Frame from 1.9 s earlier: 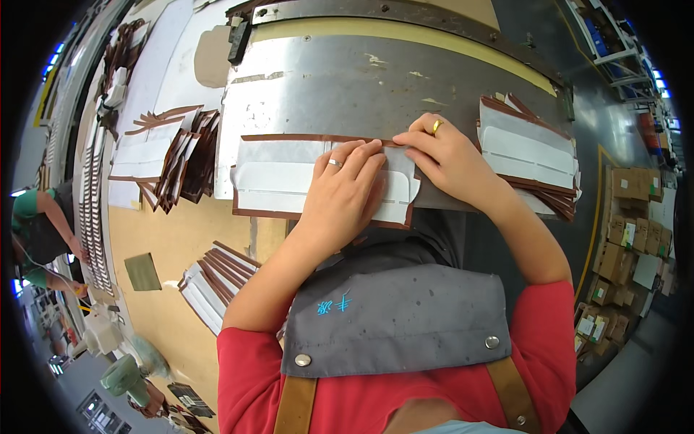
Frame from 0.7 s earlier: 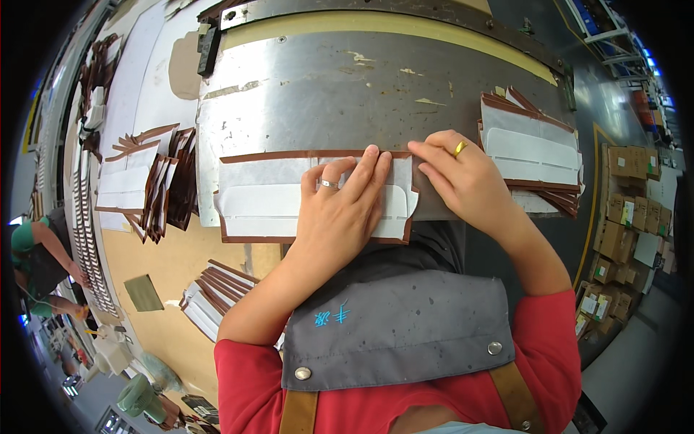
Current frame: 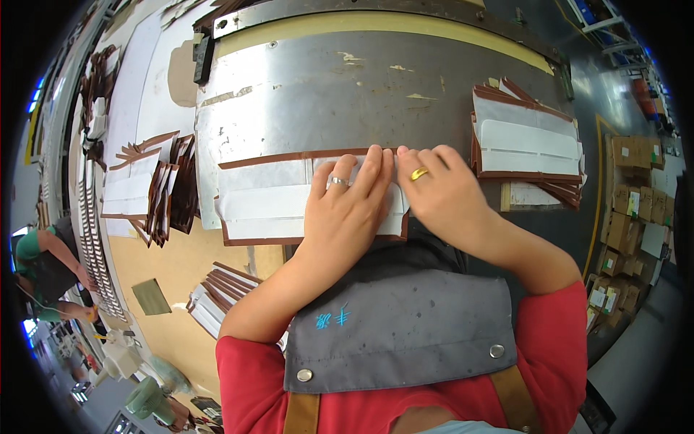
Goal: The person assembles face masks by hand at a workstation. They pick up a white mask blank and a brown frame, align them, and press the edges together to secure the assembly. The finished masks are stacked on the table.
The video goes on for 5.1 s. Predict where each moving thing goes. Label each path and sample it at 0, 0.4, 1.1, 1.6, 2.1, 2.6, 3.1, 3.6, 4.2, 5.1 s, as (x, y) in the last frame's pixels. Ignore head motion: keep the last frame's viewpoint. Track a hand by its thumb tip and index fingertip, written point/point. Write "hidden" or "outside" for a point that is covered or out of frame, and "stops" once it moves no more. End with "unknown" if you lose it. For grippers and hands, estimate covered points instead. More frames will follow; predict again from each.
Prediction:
white panel with brown edging: (314, 197) (314, 196) (310, 195) (365, 184) (509, 147) hidden hidden hidden hidden hidden
stack of white brown-edged panels: (527, 141) (527, 141) (527, 141) (527, 141) (501, 147) (261, 276) (143, 200) stops
fanned stack of white brown-edged panels: (222, 296) (222, 296) (222, 296) (222, 296) (222, 296) (222, 296) (222, 296) (222, 296) (246, 305) (316, 104)
left hand: (372, 191)/(387, 155) (332, 197)/(336, 173) (320, 189)/(317, 167) (284, 233)/(289, 228) (461, 240)/(458, 220) (263, 262)/(275, 241) (136, 198)/(123, 217) (242, 356)/(244, 363) (287, 345)/(308, 335) (140, 182)/(132, 151)
right hand: (414, 182)/(405, 162) (417, 167)/(395, 146) (433, 166)/(419, 146) (412, 168)/(405, 149) (522, 130)/(528, 110) (357, 243)/(327, 190) (357, 180)/(328, 163) (305, 267)/(292, 264) (295, 312)/(273, 323) (587, 112)/(578, 84)

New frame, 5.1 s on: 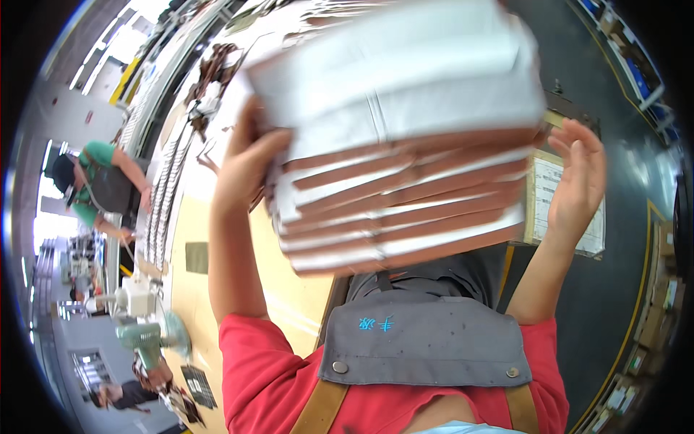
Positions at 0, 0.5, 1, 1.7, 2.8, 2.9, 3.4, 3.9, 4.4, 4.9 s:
fanned stack of white brown-edged panels: (399, 141) (374, 173) (380, 187) stops
white panel with brown edging: hidden (382, 144) (391, 135) (445, 111) (440, 110) (442, 110) (437, 110) (438, 110) (438, 110) (431, 117)
left hand: (262, 140)/(261, 120) (317, 125)/(311, 112) (392, 174)/(405, 158) (420, 112)/(412, 92) (412, 111)/(403, 86) (414, 112)/(406, 86) (410, 110)/(404, 84) (413, 111)/(406, 86) (411, 111)/(405, 89) (396, 99)/(386, 76)
right hand: (578, 142)/(570, 122) (449, 123)/(445, 116) (474, 99)/(475, 97) (506, 90)/(507, 89) (491, 115)/(495, 100) (497, 114)/(502, 101) (486, 119)/(489, 99) (488, 122)/(486, 103) (487, 124)/(485, 106) (428, 94)/(420, 79)

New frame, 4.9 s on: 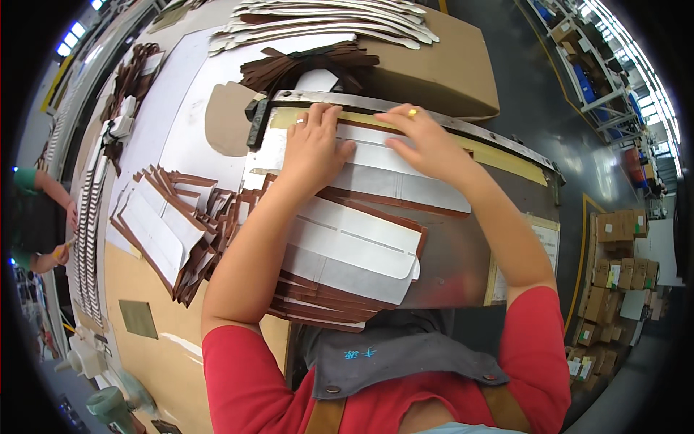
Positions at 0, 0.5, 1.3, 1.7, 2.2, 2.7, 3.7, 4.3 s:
white panel with brown edging: (390, 168) (400, 171) (401, 174) (414, 160) (394, 154) (395, 156) (392, 157) (397, 153)
left hand: (348, 141)/(337, 111) (345, 145)/(346, 123) (348, 133)/(352, 102) (381, 164)/(388, 139) (371, 164)/(374, 135) (372, 162)/(372, 132) (363, 148)/(340, 116) (352, 137)/(331, 113)
right hand: (390, 140)/(382, 119) (447, 157)/(445, 140) (409, 156)/(408, 137) (406, 204)/(401, 212) (442, 168)/(440, 147) (443, 168)/(441, 147) (418, 140)/(416, 128) (461, 158)/(468, 164)

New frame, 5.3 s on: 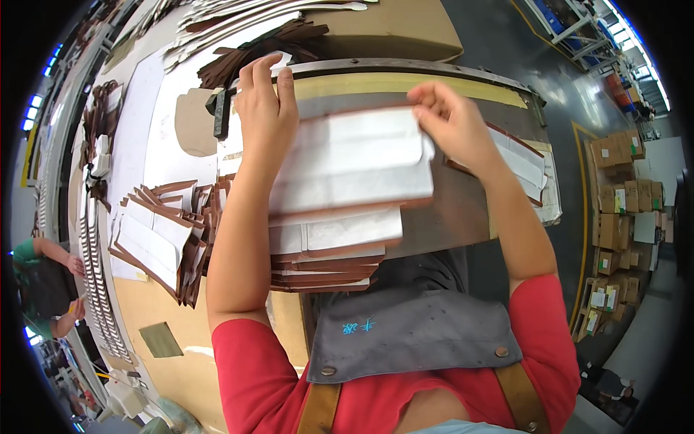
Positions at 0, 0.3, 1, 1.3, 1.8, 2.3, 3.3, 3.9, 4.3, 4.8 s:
white panel with brown edging: (349, 163) (355, 108) (357, 108) (358, 107) (359, 112) (351, 112) (363, 113) (358, 115) (350, 33) (344, 108)
left hand: (290, 73)/(284, 61) (325, 110)/(326, 90) (329, 114)/(329, 89) (326, 111)/(327, 85) (325, 116)/(323, 92) (306, 104)/(287, 81) (306, 107)/(290, 81) (310, 81)/(307, 79) (282, 65)/(246, 44) (325, 119)/(325, 96)
right hand: (416, 113)/(412, 103) (420, 76)/(420, 67) (411, 107)/(402, 88) (413, 106)/(409, 86) (417, 111)/(412, 91) (364, 87)/(356, 72) (429, 79)/(421, 66) (386, 96)/(388, 88) (398, 8)/(394, 13) (408, 108)/(404, 101)

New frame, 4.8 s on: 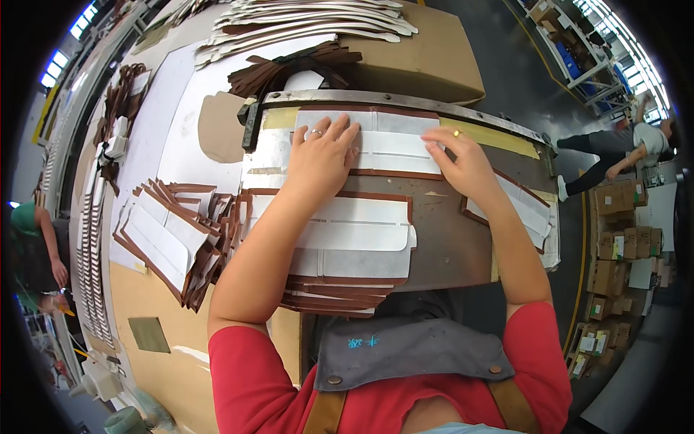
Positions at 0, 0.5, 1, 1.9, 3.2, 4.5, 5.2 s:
white panel with brown edging: (371, 142) (375, 143) (376, 145) (378, 148) (385, 143) (514, 206) (514, 206)
white panel with brown edging: (332, 235) (332, 235) (332, 235) (332, 235) (332, 235) (334, 224) (374, 142)
right hand: (430, 150)/(427, 143) (429, 148)/(424, 129) (429, 148)/(423, 128) (354, 124)/(344, 112) (456, 140)/(464, 146) (406, 170)/(405, 169) (433, 140)/(430, 126)

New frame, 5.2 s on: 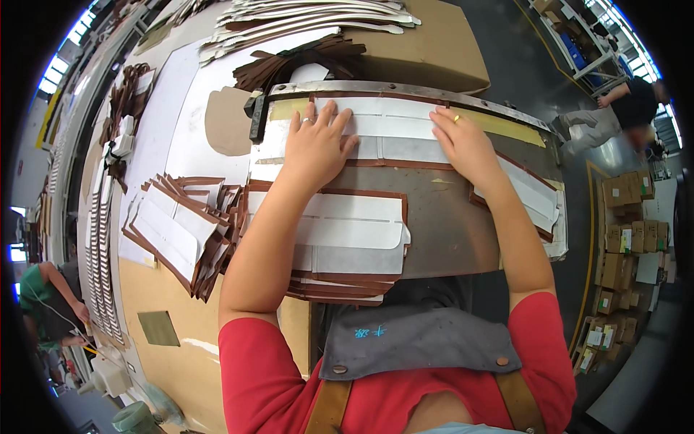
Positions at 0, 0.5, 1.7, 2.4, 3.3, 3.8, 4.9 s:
white panel with brown edging: (380, 131) (384, 131) (383, 137) (390, 149) (379, 133) (383, 134) (431, 136)
right hand: (438, 128)/(436, 115) (440, 134)/(436, 116) (364, 115)/(357, 102) (426, 141)/(433, 131) (448, 120)/(445, 113) (454, 116)/(456, 105) (372, 193)/(370, 197)

